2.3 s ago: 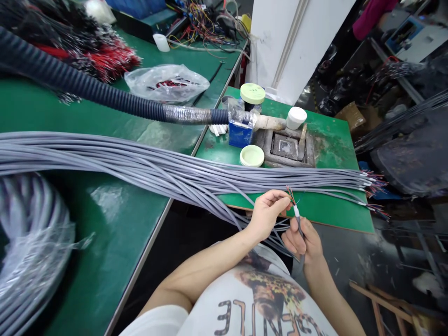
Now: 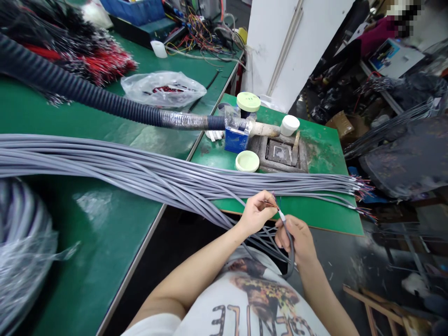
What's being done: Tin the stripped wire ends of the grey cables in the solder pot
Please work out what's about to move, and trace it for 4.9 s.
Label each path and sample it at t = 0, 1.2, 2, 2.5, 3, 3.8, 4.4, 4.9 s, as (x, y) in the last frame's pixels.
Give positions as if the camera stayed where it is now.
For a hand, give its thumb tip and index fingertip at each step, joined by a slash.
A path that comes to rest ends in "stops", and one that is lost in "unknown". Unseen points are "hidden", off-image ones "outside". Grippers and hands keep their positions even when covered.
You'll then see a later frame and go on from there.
grey cable with stripped wire ends: (290, 245) (291, 235) (296, 210) (292, 212) (299, 193) (304, 193) (296, 201) (291, 215)
left hand: (280, 209)/(274, 209) (283, 211)/(276, 212) (246, 192)/(245, 197) (250, 192)/(249, 196) stops
right hand: (285, 221)/(278, 227) (281, 198)/(283, 205) (272, 162)/(276, 169) (254, 155)/(257, 159) (272, 147)/(276, 152) (289, 150)/(291, 155) (266, 151)/(270, 156) (255, 154)/(258, 159)

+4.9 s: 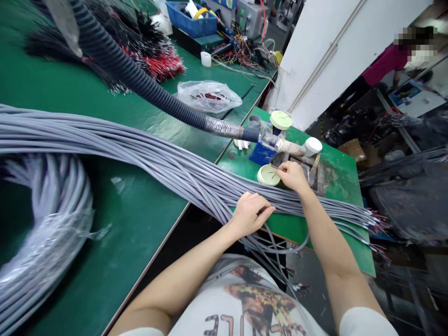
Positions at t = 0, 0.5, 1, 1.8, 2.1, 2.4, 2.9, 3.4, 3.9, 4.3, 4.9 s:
grey cable with stripped wire ends: (307, 239) (317, 215) (316, 214) (317, 252) (318, 260) (317, 262) (313, 259) (316, 262) (312, 264) (307, 269) (294, 273)
left hand: (274, 209)/(269, 212) (273, 209)/(270, 212) (273, 209)/(269, 212) (303, 216)/(299, 208) (308, 220)/(303, 215) (308, 222)/(306, 217) (304, 217)/(301, 214) (299, 223)/(302, 222) (305, 229)/(310, 227) (312, 244)/(312, 253) (300, 245)/(300, 254)
right hand: (278, 170)/(280, 175) (310, 170)/(311, 175) (308, 171)/(309, 175) (304, 210)/(306, 222) (307, 214)/(311, 228) (308, 215)/(314, 230) (304, 211)/(310, 226) (309, 225)/(302, 210) (307, 236)/(304, 215) (307, 228)/(303, 228) (319, 220)/(313, 218)

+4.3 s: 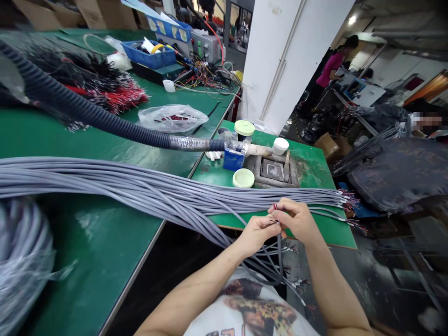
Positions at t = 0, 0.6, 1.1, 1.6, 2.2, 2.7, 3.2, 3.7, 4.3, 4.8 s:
grey cable with stripped wire ends: (279, 250) (268, 256) (266, 265) (269, 270) (264, 251) (266, 241) (305, 187) (297, 182) (319, 170) (310, 174)
left hand: (281, 226)/(284, 235) (269, 230)/(274, 240) (268, 239)/(273, 248) (276, 245)/(279, 252) (262, 226)/(267, 228) (249, 204)/(256, 203) (229, 208)/(234, 202) stops
right hand: (274, 214)/(272, 215) (283, 204)/(280, 204) (284, 195)/(287, 207) (283, 197)/(281, 206) (267, 214)/(265, 215) (260, 229)/(252, 222) (262, 164)/(259, 163) (254, 162)/(251, 164) (285, 151)/(281, 153) (289, 152)/(285, 156)

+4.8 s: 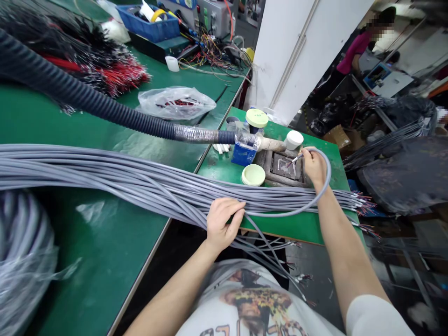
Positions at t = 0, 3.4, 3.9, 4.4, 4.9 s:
grey cable with stripped wire ends: (328, 175) (323, 292) (327, 293) (323, 293) hidden
left hand: (240, 212)/(245, 206) (315, 237)/(305, 250) (314, 238)/(305, 250) (312, 235)/(311, 248) (291, 215)/(292, 210)
right hand: (305, 150)/(300, 153) (308, 281)/(309, 262) unknown

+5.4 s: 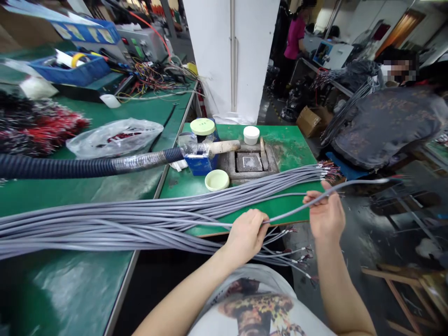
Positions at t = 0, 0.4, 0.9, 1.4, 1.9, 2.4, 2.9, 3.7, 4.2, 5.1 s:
grey cable with stripped wire ends: (298, 210) (267, 231) (270, 238) (269, 232) (263, 233) (258, 233) (257, 230) (267, 253) (274, 238) (268, 208)
left hand: (266, 226)/(268, 225) (251, 214)/(253, 211) (258, 220)/(260, 222) (249, 217)/(248, 220) (244, 212)/(246, 209) (244, 213)/(244, 214) (246, 211)/(244, 212) (255, 228)/(256, 227) (220, 210)/(220, 215) (219, 212)/(222, 213)
right hand: (335, 195)/(324, 183) (273, 241)/(265, 237) (269, 241)/(264, 238) (264, 234)/(262, 235) (260, 235)/(258, 233) (256, 233)/(258, 234) (255, 231)/(260, 234) (256, 216)/(253, 221) (248, 202)/(253, 209) (221, 173)/(226, 177)

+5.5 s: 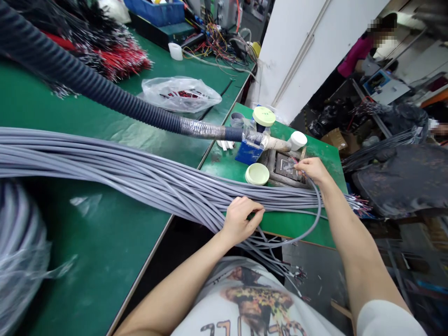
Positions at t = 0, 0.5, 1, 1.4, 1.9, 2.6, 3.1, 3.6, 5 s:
grey cable with stripped wire ends: (319, 205) (316, 205) (317, 204) (320, 204) (324, 221) (317, 208) (316, 206) (331, 239) (309, 284)
left hand: (261, 211)/(263, 212) (261, 210)/(263, 212) (261, 209)/(263, 211) (261, 210)/(263, 212) (298, 204)/(308, 182) (270, 213)/(274, 208) (271, 213)/(274, 210) (291, 213)/(293, 208) (309, 255)/(312, 257)
right hand: (294, 166)/(297, 171) (291, 167)/(294, 170) (293, 166)/(295, 169) (297, 167)/(298, 171) (297, 177)/(300, 185) (297, 168)/(298, 172) (294, 168)/(296, 172) (313, 193)/(313, 201) (312, 234)/(307, 236)

